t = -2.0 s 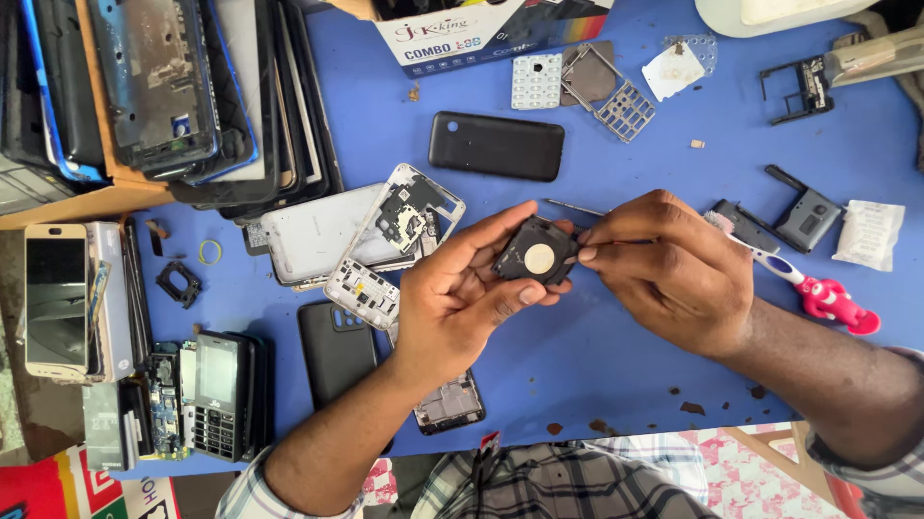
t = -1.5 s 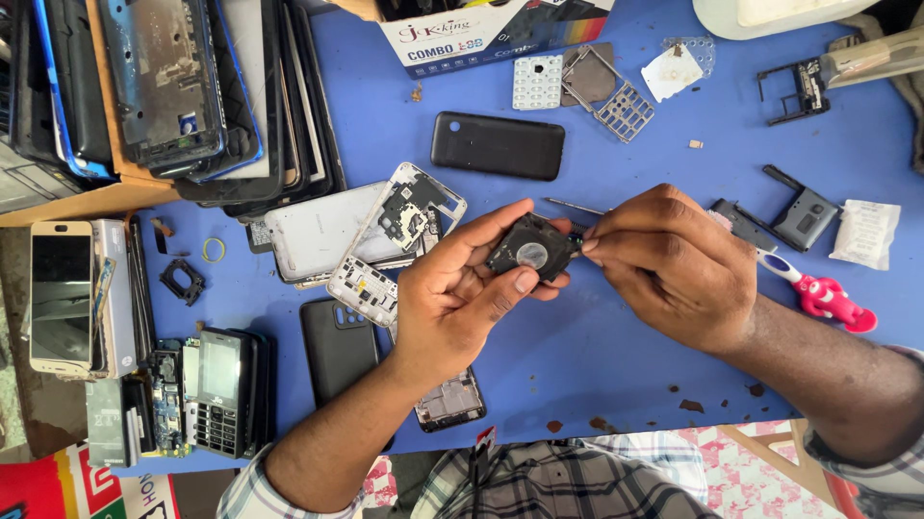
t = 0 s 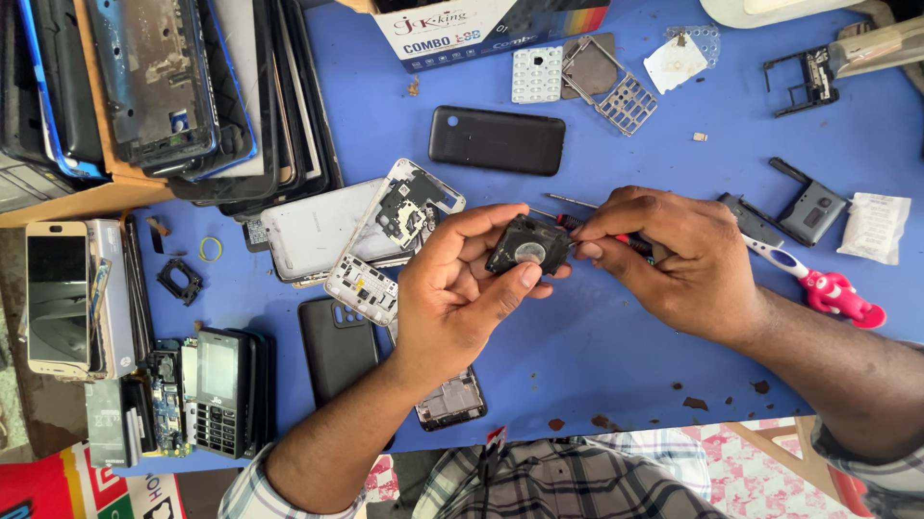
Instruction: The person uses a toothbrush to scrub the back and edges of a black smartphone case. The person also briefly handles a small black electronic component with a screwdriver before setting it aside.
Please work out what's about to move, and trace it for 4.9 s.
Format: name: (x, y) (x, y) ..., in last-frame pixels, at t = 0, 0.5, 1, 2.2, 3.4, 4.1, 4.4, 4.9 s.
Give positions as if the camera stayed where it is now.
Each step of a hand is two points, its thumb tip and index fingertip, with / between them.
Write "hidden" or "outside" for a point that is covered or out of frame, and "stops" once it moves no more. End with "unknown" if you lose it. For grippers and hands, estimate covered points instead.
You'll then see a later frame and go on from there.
small black speaker component: (528, 248) (528, 247) (532, 241) (539, 258) stops
left hand: (528, 271)/(519, 209) (528, 272)/(517, 206) (536, 270)/(522, 197) (554, 295)/(532, 210) (555, 297)/(532, 216) stops
right hand: (583, 249)/(593, 234) (589, 237)/(600, 221) (587, 237)/(595, 222) (580, 253)/(585, 238) (598, 272)/(589, 204) (607, 286)/(591, 211) (592, 260)/(585, 197) (592, 276)/(576, 204)

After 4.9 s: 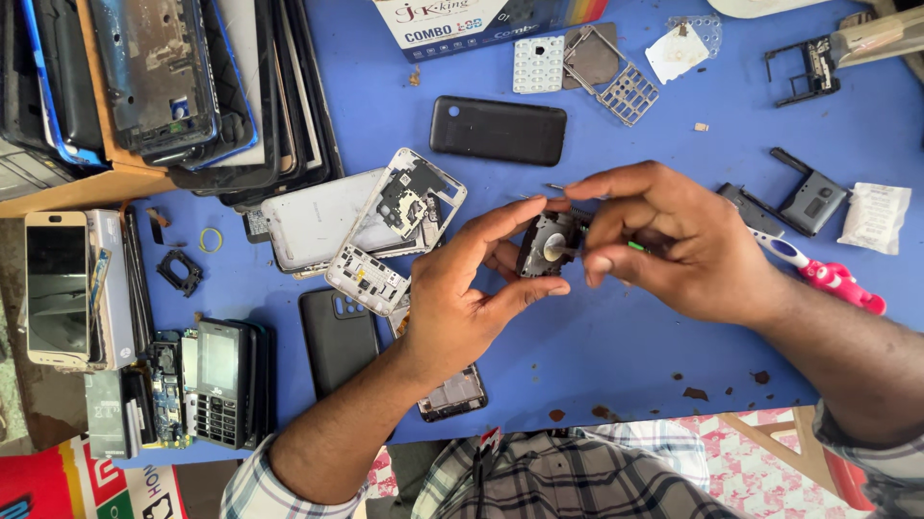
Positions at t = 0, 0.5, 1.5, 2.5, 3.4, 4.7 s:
small black speaker component: (549, 245) (550, 247) (505, 242) (533, 205) (522, 220) (515, 208)
left hand: (559, 285)/(538, 202) (559, 286)/(539, 204) (515, 287)/(495, 212) (543, 247)/(524, 166) (527, 263)/(517, 185) (531, 247)/(508, 176)
right hand: (595, 260)/(578, 188) (593, 255)/(579, 190) (586, 268)/(576, 184) (586, 208)/(579, 156) (554, 233)/(579, 192) (540, 222)/(552, 199)

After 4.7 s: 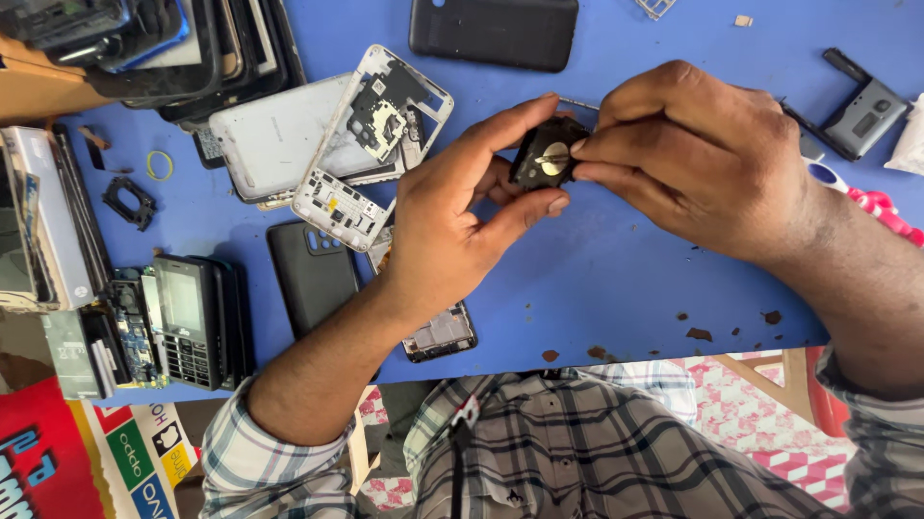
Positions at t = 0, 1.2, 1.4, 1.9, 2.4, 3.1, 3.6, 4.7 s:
small black speaker component: (547, 154) (551, 170) (555, 171) (559, 176) (554, 176) (556, 172) (557, 171) (527, 209)
left hand: (562, 201)/(543, 113) (571, 217)/(548, 132) (573, 221)/(549, 134) (580, 226)/(553, 143) (574, 226)/(547, 143) (574, 224)/(546, 138) (575, 224)/(546, 137) (535, 260)/(510, 184)
right hand: (576, 172)/(595, 143) (576, 175)/(601, 155) (580, 174)/(607, 158) (587, 183)/(609, 158) (594, 175)/(610, 162) (596, 172)/(619, 159) (595, 173)/(609, 161) (778, 131)/(774, 113)

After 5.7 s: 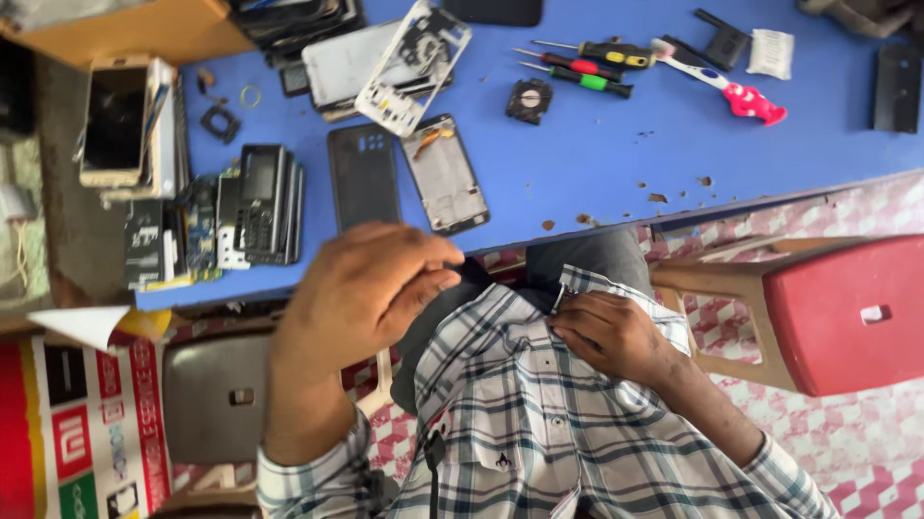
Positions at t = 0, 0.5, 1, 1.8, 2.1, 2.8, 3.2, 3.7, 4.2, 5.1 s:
black smartphone case: (364, 177) (364, 177) (358, 212) (309, 234) (350, 217) (613, 216) (621, 206) (621, 212) (615, 207) (610, 210)
phone display panel with orange flex cable: (443, 174) (443, 174) (443, 174) (443, 174) (443, 174) (443, 174) (432, 172) (373, 189) (370, 178) (370, 178)
white phone midframe: (413, 68) (413, 68) (413, 68) (413, 68) (413, 68) (413, 68) (413, 68) (413, 68) (448, 101) (374, 150)
black and silver phone shield plate: (426, 46) (426, 46) (426, 46) (426, 46) (426, 46) (426, 46) (426, 46) (426, 46) (472, 66) (436, 92)
left hand: (450, 272)/(448, 255) (360, 323)/(354, 312) (383, 297)/(342, 265) (264, 330)/(274, 305) (276, 304)/(304, 282) (538, 287)/(517, 253) (500, 241)/(487, 194) (457, 219)/(448, 170) (476, 197)/(442, 153) (438, 226)/(378, 193)
right hand: (561, 331)/(561, 322) (526, 328)/(521, 318) (577, 293)/(602, 250) (579, 215)/(584, 182) (583, 197)/(580, 182) (588, 189)/(604, 120) (610, 173)/(607, 133) (609, 183)/(600, 146) (612, 167)/(597, 139) (596, 189)/(574, 149)

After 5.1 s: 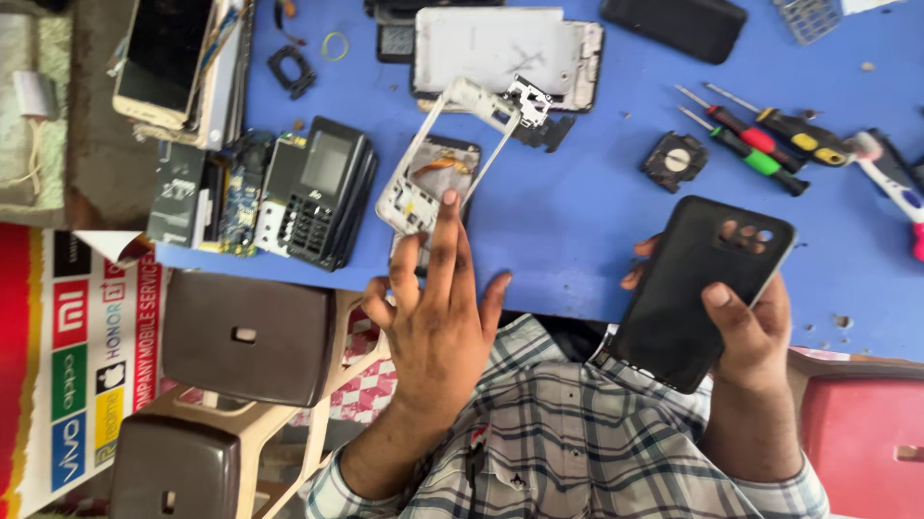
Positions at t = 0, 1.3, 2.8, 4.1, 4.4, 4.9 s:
black smartphone case: (703, 294) (676, 293) (620, 273) (593, 247) (590, 240) (553, 223)
pink and blue toothbrush: (898, 196) (898, 196) (898, 196) (828, 276) (612, 256) (549, 301)
white phone midframe: (449, 159) (439, 203) stops
black and silver phone shield plate: (537, 114) (523, 172) (469, 173) stops
left hand: (509, 273)/(452, 224) (552, 218)/(566, 190) (594, 277)/(593, 248) (567, 243)/(577, 220) (553, 243)/(580, 194) (492, 225)/(560, 172)
right hand: (711, 288)/(688, 225) (685, 285)/(674, 225) (651, 276)/(684, 225) (800, 292)/(847, 257) (647, 304)/(625, 266) (587, 336)/(552, 299)

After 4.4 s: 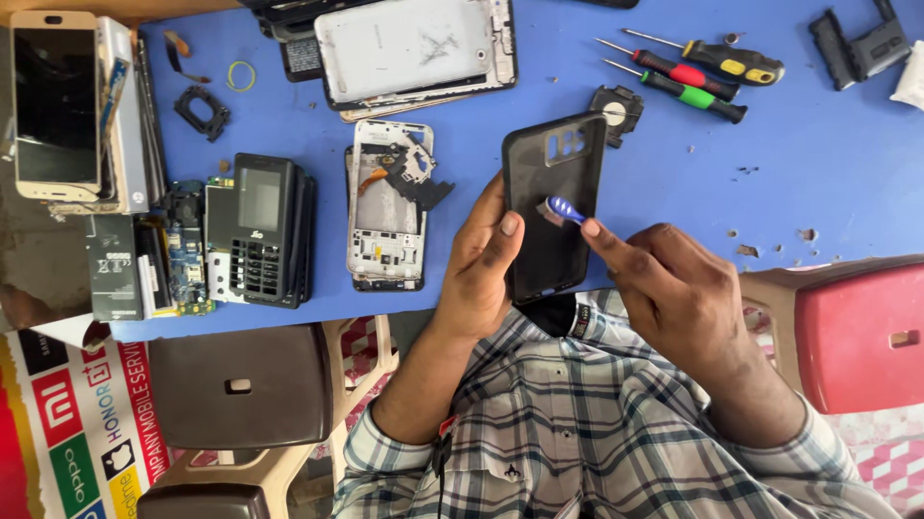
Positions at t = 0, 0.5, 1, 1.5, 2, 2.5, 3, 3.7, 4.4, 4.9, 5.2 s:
black smartphone case: (553, 208) (507, 197) (502, 201) (501, 204) (465, 210) (458, 218) (473, 223) (455, 212) (437, 229) (509, 228) (502, 234)
pink and blue toothbrush: (580, 221) (524, 277) (509, 269) (498, 250) (520, 300) (527, 298) (581, 286) (568, 235) (522, 279) (605, 226) (605, 236)
left hand: (514, 218)/(536, 162) (441, 211)/(509, 143) (418, 217)/(518, 143) (423, 226)/(512, 153) (393, 276)/(494, 167) (364, 282)/(502, 189) (368, 275)/(518, 192) (365, 280)/(501, 191) (345, 288)/(463, 205) (388, 194)/(521, 150) (365, 196)/(499, 144)
right hand: (624, 263)/(593, 228) (567, 307)/(524, 275) (548, 311)/(508, 273) (534, 298)/(495, 253) (549, 314)/(524, 294) (546, 309)/(538, 304) (580, 306)/(584, 302) (597, 266)/(595, 262) (574, 296)/(564, 279) (600, 252)/(603, 221) (599, 268)/(611, 234)

